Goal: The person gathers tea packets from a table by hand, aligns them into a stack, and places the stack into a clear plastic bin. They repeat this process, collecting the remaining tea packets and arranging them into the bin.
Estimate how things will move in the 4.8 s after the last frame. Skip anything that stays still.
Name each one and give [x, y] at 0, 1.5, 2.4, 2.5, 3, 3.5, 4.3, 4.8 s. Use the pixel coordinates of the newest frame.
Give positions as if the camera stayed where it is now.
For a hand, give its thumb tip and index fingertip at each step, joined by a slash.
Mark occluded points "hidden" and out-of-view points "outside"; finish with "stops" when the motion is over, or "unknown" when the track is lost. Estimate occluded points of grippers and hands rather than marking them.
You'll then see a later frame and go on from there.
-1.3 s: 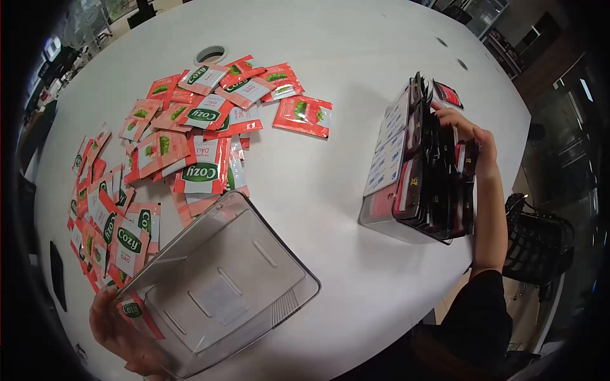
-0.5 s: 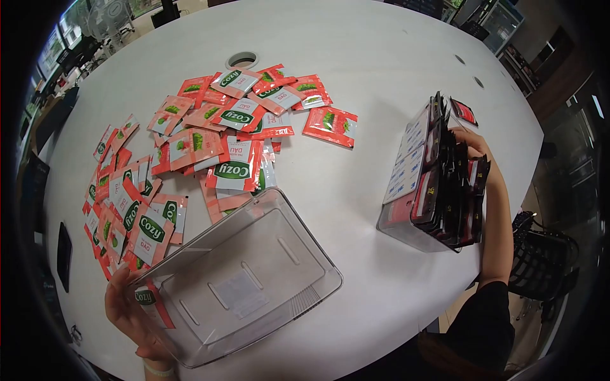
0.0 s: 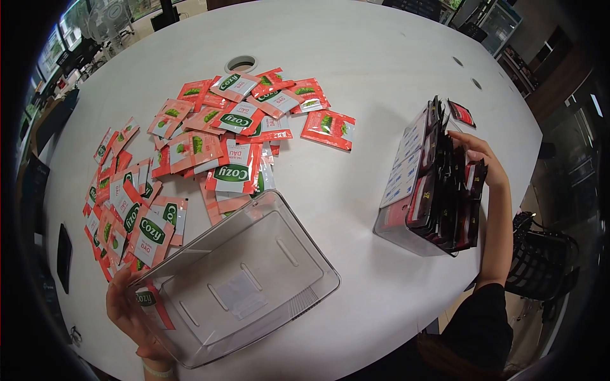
clear plastic bin: hidden [235, 314] [233, 342] [223, 349] [212, 364] [236, 366] [252, 339] [262, 359]
clear bin of black packets: [429, 183] [407, 115] stops
red Cozy tea packet: [329, 129] [329, 129] [330, 144] [334, 140] [184, 309] [218, 306] [193, 271] [248, 356]
right hand: [467, 155]/[447, 134] [468, 129]/[486, 107] [343, 156]/[327, 130] [348, 151]/[335, 134] [214, 315]/[170, 307] [234, 323]/[228, 298] [208, 277]/[201, 253] [239, 345]/[234, 306]

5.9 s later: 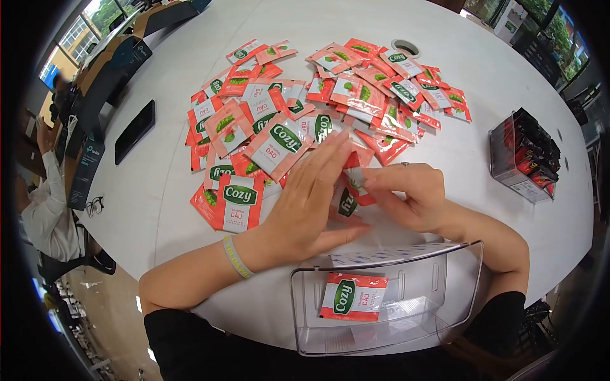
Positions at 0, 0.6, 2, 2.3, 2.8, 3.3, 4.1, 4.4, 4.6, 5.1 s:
stack of red tea packets: hidden [299, 162] [311, 187] [320, 196] [306, 183] [323, 207] [324, 200] [325, 196] [328, 190] [329, 189]
peach Cozy tea packet: [347, 201] [338, 236] stops
red Cozy tea packet: hidden [395, 90] [367, 178] [368, 179] [366, 171] [353, 210] hidden hidden hidden hidden
red Cozy tea packet: hidden hidden hidden hidden hidden hidden [386, 126] [379, 135] [371, 141] [375, 141]
left hand: [361, 223]/[348, 144] [312, 179]/[301, 120] [338, 206]/[324, 136] [342, 211]/[344, 159] [334, 203]/[328, 142] [346, 228]/[339, 143] [343, 221]/[345, 168] [341, 215]/[333, 157] [346, 217]/[339, 153] [342, 210]/[335, 152]
right hand: [371, 192]/[365, 182] [391, 135]/[398, 107] [378, 176]/[367, 148] [370, 194]/[365, 164] [363, 202]/[386, 160] [368, 197]/[356, 190] [400, 152]/[392, 106] [383, 165]/[384, 114] [383, 164]/[375, 129] [387, 172]/[378, 158]

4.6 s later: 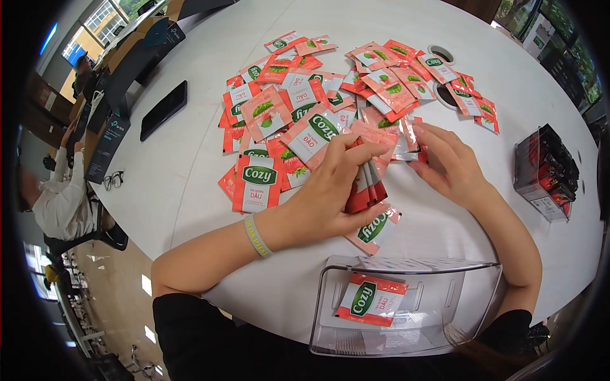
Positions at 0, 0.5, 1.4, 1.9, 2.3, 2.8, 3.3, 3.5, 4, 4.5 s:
stack of red tea packets: [365, 183] [365, 183] [383, 194] [357, 185] [378, 206] [341, 168] [340, 179] [342, 189] [372, 181] [359, 172]
red Cozy tea packet: [408, 140] [412, 140] [403, 191] hidden hidden hidden hidden hidden hidden hidden
red Cozy tea packet: hidden hidden hidden hidden [405, 124] [396, 138] [378, 163] [377, 162] [386, 167] hidden
left hand: [378, 212]/[379, 148] [375, 206]/[377, 146] [376, 208]/[404, 157] [377, 215]/[376, 143] [378, 236]/[399, 184] [376, 198]/[350, 134] [366, 198]/[352, 119] [367, 193]/[351, 131] [372, 197]/[387, 131] [376, 202]/[375, 144]
right hand: [416, 165]/[413, 129] [420, 173]/[414, 157] [408, 185]/[405, 184] [404, 177]/[402, 164] [406, 167]/[401, 141] [419, 161]/[413, 141] [411, 180]/[390, 147] [411, 180]/[390, 147] [389, 194]/[380, 194] [484, 130]/[481, 91]

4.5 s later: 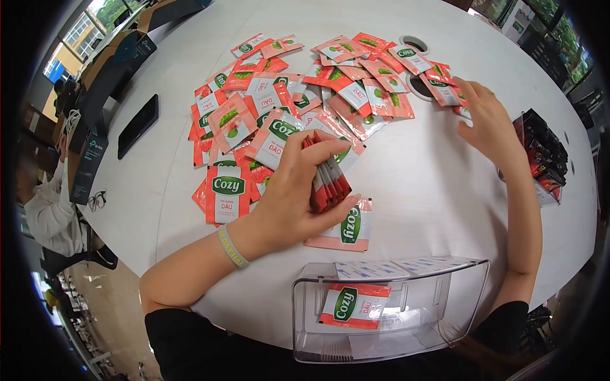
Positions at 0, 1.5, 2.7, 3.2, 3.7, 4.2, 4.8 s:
stack of red tea packets: [327, 177] [322, 172] [347, 217] [339, 203] [341, 206] [342, 206] [336, 183]
red Cozy tea packet: [462, 103] [459, 118] [364, 205] hidden hidden hidden hidden
red Cozy tea packet: hidden [438, 73] [438, 73] [438, 73] [433, 75] [424, 87] [398, 130]
left hand: [348, 206]/[341, 147] [346, 206]/[310, 107] [353, 245]/[368, 154] [348, 230]/[375, 187] [350, 230]/[364, 166] [350, 232]/[364, 161] [349, 218]/[341, 130]
right hand: [463, 120]/[457, 79] [472, 136]/[453, 85] [375, 201]/[376, 190] [441, 92]/[440, 83] [439, 97]/[442, 72] [439, 105]/[434, 97] [409, 153]/[406, 152]

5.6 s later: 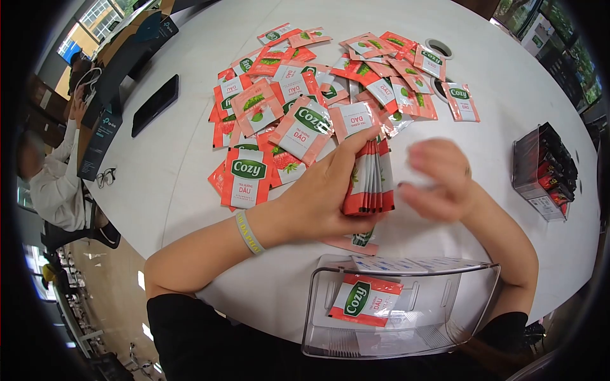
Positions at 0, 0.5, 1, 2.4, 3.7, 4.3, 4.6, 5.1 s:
red Cozy tea packet: [365, 300] [365, 300] [365, 300] [365, 300] [344, 296] [411, 137] [357, 164] hidden
stack of red tea packets: [370, 176] [367, 179] [368, 181] [345, 152] [366, 193] [332, 164] [328, 169] [341, 195]
left hand: [375, 225]/[378, 129] [372, 224]/[377, 133] [370, 226]/[378, 137] [368, 177]/[342, 117] [370, 214]/[385, 171] [360, 200]/[327, 106] [352, 188]/[320, 105] [367, 229]/[341, 138]
right hand: [406, 184]/[404, 187] [401, 60]/[401, 34] [424, 64]/[414, 51] [366, 140]/[366, 112] [366, 320]/[356, 302] [417, 155]/[421, 138] [359, 209]/[340, 150] [334, 208]/[329, 136]

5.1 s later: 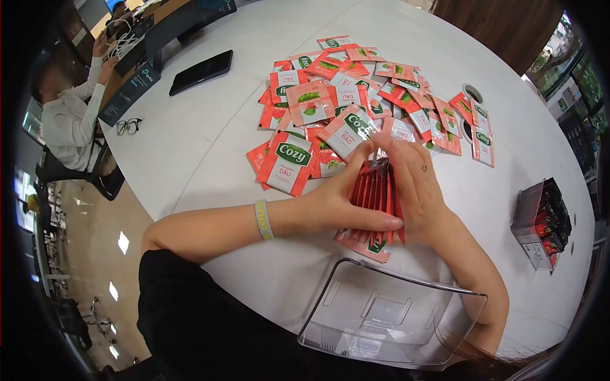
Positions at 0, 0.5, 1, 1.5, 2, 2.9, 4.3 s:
clear plastic bin: [391, 314] [391, 314] [391, 314] [391, 314] [391, 314] [391, 314] [416, 320]
stack of red tea packets: [376, 195] [381, 193] [389, 214] [372, 225] [417, 188] [511, 177] [405, 298]
left hand: [397, 226]/[382, 149] [400, 232]/[392, 138] [391, 240]/[387, 125] [367, 173]/[377, 111] [343, 139]/[396, 135] [387, 261]/[415, 150] [357, 366]/[417, 250]
right hand: [364, 207]/[385, 141] [378, 199]/[398, 144] [396, 239]/[384, 190] [373, 244]/[359, 201] [403, 224]/[426, 169] [486, 215]/[526, 147] [407, 319]/[445, 270]

